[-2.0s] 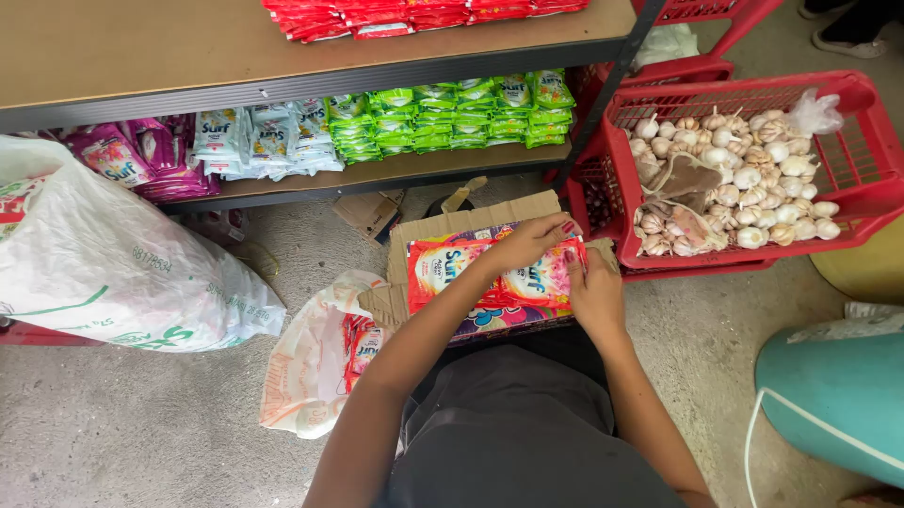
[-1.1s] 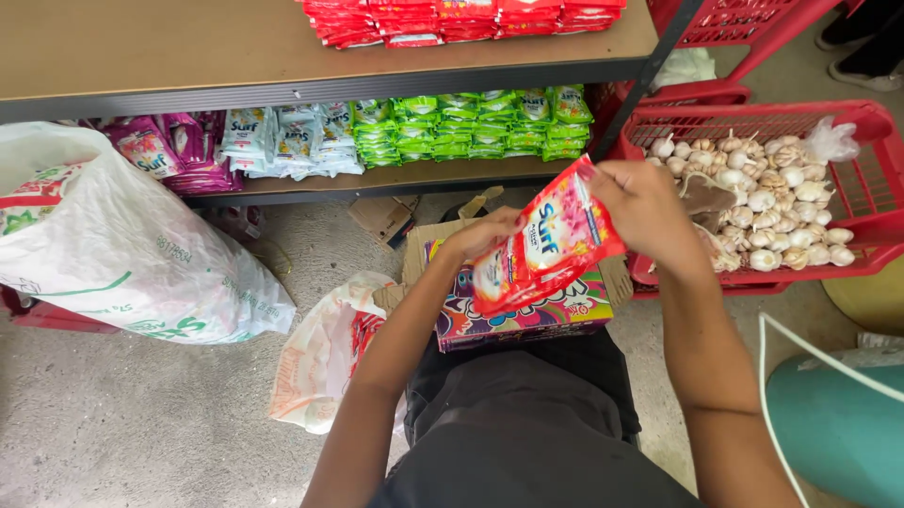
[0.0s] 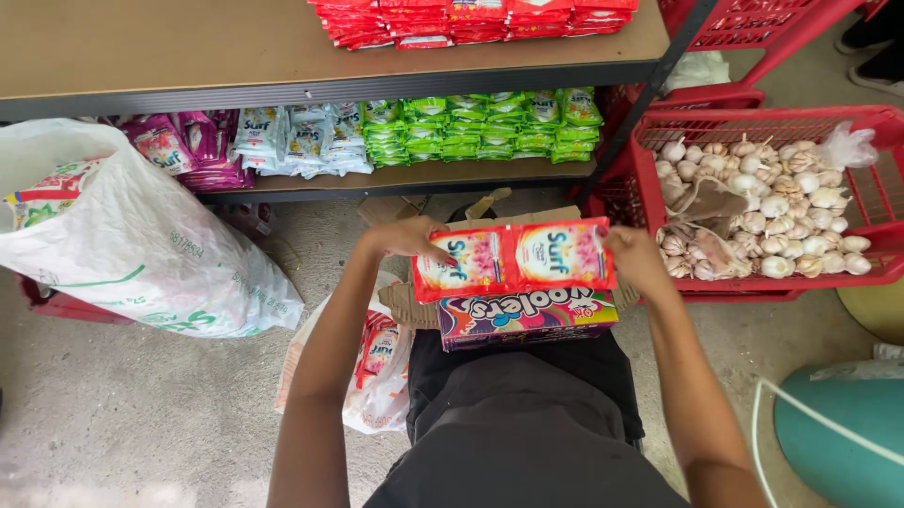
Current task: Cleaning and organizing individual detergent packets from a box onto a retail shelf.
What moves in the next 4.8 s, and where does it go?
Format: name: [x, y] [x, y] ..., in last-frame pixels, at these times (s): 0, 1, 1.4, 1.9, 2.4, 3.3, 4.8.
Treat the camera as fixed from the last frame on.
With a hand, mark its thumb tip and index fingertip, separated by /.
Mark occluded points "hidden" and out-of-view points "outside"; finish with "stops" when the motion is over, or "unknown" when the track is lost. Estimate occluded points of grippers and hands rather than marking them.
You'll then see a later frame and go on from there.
red Surf detergent sachet strip: [510, 260] [515, 282] [514, 273] [516, 281] [515, 277] stops
left hand: [452, 266]/[454, 254] [513, 270]/[515, 243] [494, 271]/[468, 237] [522, 281]/[526, 249] [504, 287]/[488, 247] [481, 290]/[455, 247] [491, 274]/[464, 242]
right hand: [603, 234]/[597, 248] [516, 249]/[516, 228] [577, 249]/[584, 220] [525, 246]/[523, 223] [527, 269]/[526, 241] [553, 260]/[580, 229] [528, 266]/[535, 235]

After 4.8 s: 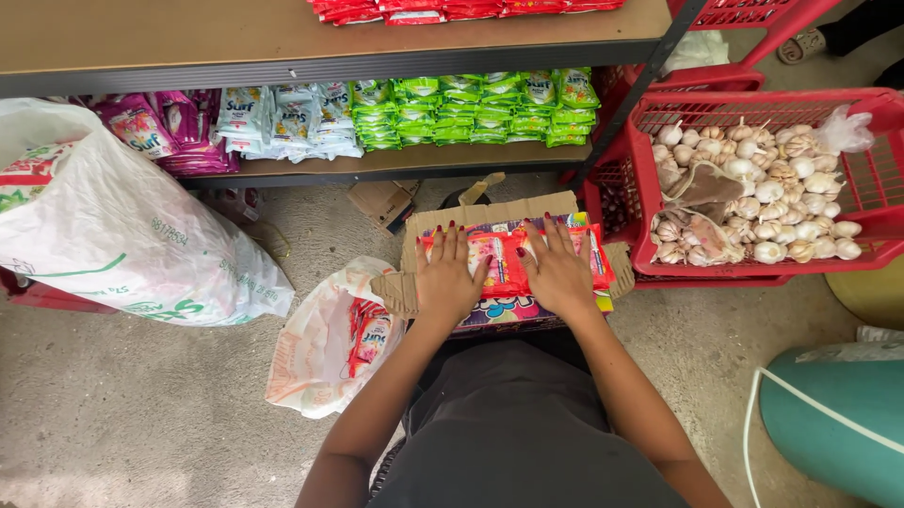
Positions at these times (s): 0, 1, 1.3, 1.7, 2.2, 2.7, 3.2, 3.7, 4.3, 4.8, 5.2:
red Surf detergent sachet strip: [506, 262] [511, 263] [508, 263] [512, 263] [514, 268] [510, 265] [510, 262] [510, 265] [509, 262] [517, 217] [513, 259]
left hand: [486, 260]/[459, 228] [509, 297]/[500, 254] [500, 297]/[487, 255] [483, 298]/[469, 257] [505, 274]/[494, 243] [413, 245]/[411, 247] [423, 237]/[413, 243] [429, 254]/[417, 251] [436, 256]/[427, 253] [435, 227]/[434, 207] [419, 292]/[432, 275]
right hand: [523, 253]/[531, 221] [506, 288]/[511, 251] [531, 285]/[533, 248] [570, 277]/[578, 244] [528, 279]/[533, 248] [593, 243]/[601, 245] [598, 238]/[603, 237] [584, 232]/[579, 234] [585, 233]/[577, 234] [613, 208]/[609, 198] [612, 287]/[602, 274]

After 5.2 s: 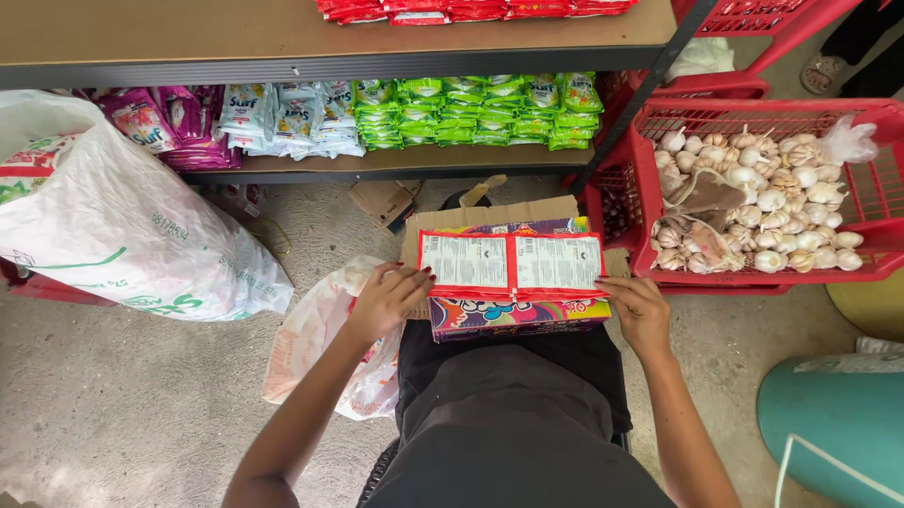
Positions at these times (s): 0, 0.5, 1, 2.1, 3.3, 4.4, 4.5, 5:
left hand: [416, 297]/[429, 280] [401, 290]/[398, 284] [415, 285]/[407, 290] [483, 261]/[476, 232] [397, 295]/[416, 263] [409, 300]/[429, 260] [408, 300]/[430, 260] [411, 283]/[433, 259]
right hand: [611, 295]/[601, 282] [627, 282]/[621, 283] [606, 283]/[611, 294] [496, 264]/[509, 228] [612, 271]/[614, 245] [602, 288]/[600, 246] [600, 295]/[596, 248] [596, 283]/[584, 265]

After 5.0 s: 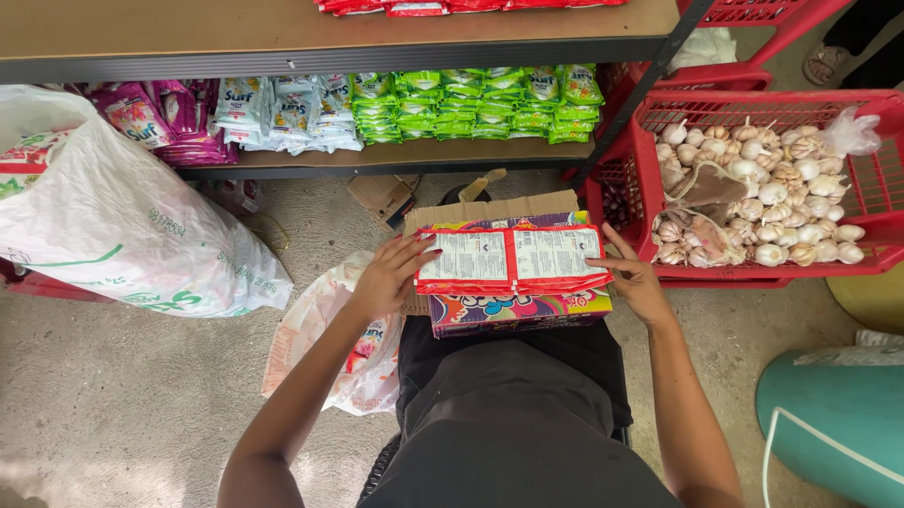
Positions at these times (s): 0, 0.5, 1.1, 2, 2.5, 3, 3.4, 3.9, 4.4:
red Surf detergent sachet strip: [510, 260] [514, 259] [516, 261] [511, 266] [507, 174] outside outside outside outside
left hand: [412, 276]/[435, 251] [420, 262]/[428, 248] [430, 249]/[429, 262] [438, 256]/[438, 251] [442, 97]/[438, 98] outside outside outside outside
right hand: [599, 275]/[587, 257] [603, 252]/[599, 244] [602, 247]/[601, 246] [595, 268]/[586, 265] [577, 235]/[569, 222] [519, 64]/[519, 64] outside outside outside

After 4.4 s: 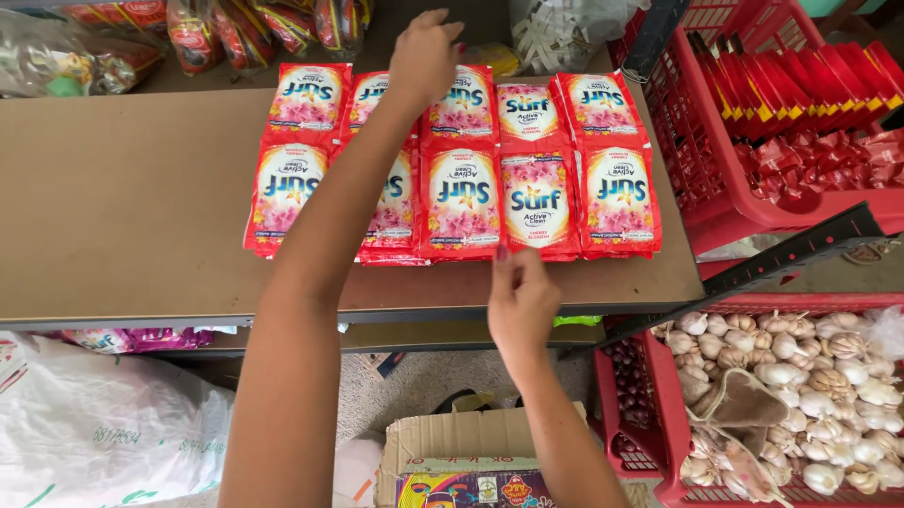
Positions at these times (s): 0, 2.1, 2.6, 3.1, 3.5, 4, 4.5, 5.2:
red Surf detergent sachet strip: [460, 162] [468, 211] stops
left hand: [455, 52]/[459, 28] outside outside outside outside outside outside outside

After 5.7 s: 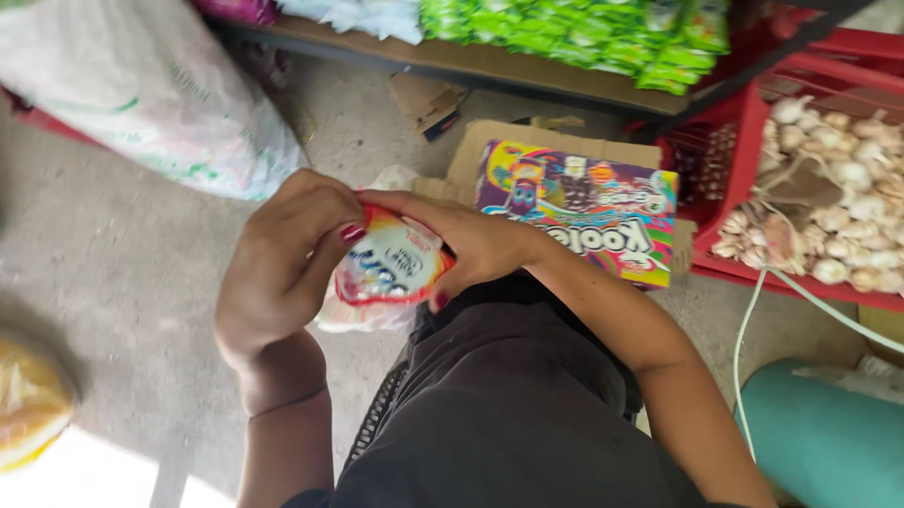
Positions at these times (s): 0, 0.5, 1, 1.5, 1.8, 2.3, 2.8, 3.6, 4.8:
red Surf detergent sachet strip: [391, 260] [640, 449] [550, 239] [559, 238] [561, 234] [567, 241] [572, 257] [609, 276] [588, 256]
left hand: [357, 237]/[358, 231] [772, 347]/[762, 321] [805, 439]/[830, 441] [827, 484]/[822, 466] outside outside [556, 232]/[569, 221] [586, 204]/[620, 198] [549, 203]/[571, 204]
right hand: [428, 315]/[366, 195] [670, 353]/[618, 228] [557, 205]/[568, 195] [571, 203]/[582, 195] [568, 202]/[578, 194] [573, 203]/[587, 197] [589, 205]/[589, 202] [639, 330]/[645, 319] [818, 203]/[824, 215]

